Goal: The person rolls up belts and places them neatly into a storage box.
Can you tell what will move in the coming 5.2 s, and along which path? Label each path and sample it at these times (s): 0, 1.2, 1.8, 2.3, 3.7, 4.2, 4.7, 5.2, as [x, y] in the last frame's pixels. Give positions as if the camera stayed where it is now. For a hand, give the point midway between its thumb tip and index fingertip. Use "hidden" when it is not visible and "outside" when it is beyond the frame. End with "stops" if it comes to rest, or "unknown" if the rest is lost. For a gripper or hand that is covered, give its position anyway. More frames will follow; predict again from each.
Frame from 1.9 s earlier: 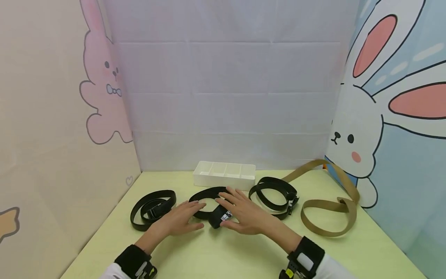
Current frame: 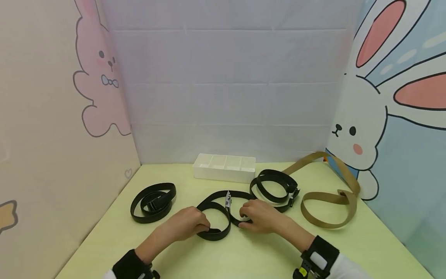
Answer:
black belt with silver buckle: [226, 213] [223, 218] [224, 219] [226, 222] [223, 222] [225, 223] [234, 224] [235, 225]
left hand: [205, 232] [207, 220] [212, 220] [213, 222] [208, 223] [207, 224] [213, 225] [212, 225]
right hand: [241, 222] [238, 253] [232, 206] [243, 202] [221, 194] [225, 197] [250, 196] [249, 199]

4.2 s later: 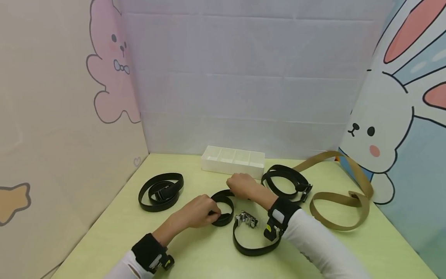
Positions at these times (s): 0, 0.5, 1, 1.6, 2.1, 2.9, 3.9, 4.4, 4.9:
black belt with silver buckle: [233, 219] [242, 220] [243, 221] [242, 225] [242, 225] [239, 217] [237, 210] stops
left hand: [214, 218] [220, 219] [218, 219] [220, 218] [222, 216] [215, 222] [192, 193] [223, 209] [229, 231]
right hand: [232, 191] [258, 192] [257, 195] [223, 218] [225, 216] [241, 208] [255, 216] stops

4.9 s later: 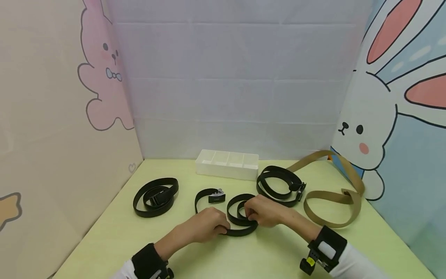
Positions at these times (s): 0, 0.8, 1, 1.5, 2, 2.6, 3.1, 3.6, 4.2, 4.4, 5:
black belt with silver buckle: [231, 214] [225, 215] [224, 215] [224, 216] [228, 214] [227, 214] [225, 213] [222, 202] [229, 206] [228, 205] [232, 206]
left hand: [225, 233] [193, 218] [192, 212] [206, 220] [227, 234] [214, 227] [213, 221] [230, 227] [231, 228] [232, 228] [226, 223]
right hand: [249, 219] [255, 219] [252, 222] [246, 227] [246, 226] [239, 229] [235, 227] [235, 227] [236, 205] [230, 195] [254, 201]

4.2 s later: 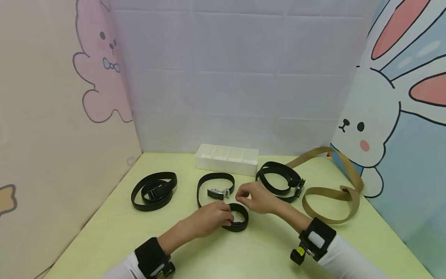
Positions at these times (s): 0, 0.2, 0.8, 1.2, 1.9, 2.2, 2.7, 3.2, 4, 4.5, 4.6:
black belt with silver buckle: [227, 201] [227, 201] [231, 201] [232, 202] [234, 208] [234, 208] [232, 211] [232, 210] [232, 210] [231, 203] [231, 202]
left hand: [230, 224] [230, 224] [224, 219] [218, 213] [220, 211] [220, 211] [223, 211] [228, 209] [229, 209] [234, 223] [236, 224]
right hand: [235, 201] [228, 191] [253, 198] [269, 219] [241, 253] [241, 253] [237, 212] [235, 210] stops

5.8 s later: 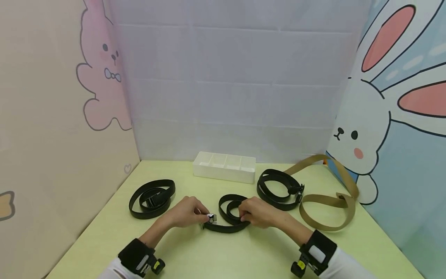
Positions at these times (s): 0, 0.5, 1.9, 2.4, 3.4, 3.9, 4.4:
left hand: [209, 219] [198, 207] [232, 233] [222, 230] [221, 226] [217, 199] [216, 196]
right hand: [241, 220] [245, 222] [244, 222] [242, 225] [239, 229] stops

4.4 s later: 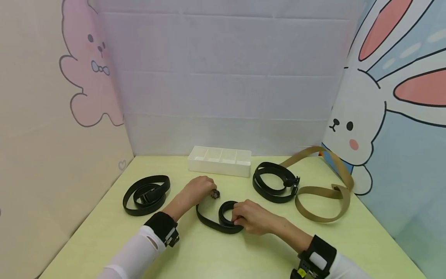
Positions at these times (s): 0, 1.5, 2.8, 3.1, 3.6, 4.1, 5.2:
black belt with silver buckle: [222, 215] [225, 211] [232, 208] [232, 208] [233, 211] [233, 213] [239, 218]
left hand: [212, 192] [213, 198] [230, 227] stops
right hand: [235, 224] [235, 224] [234, 224] [234, 224] [235, 193] [241, 197] [252, 214]

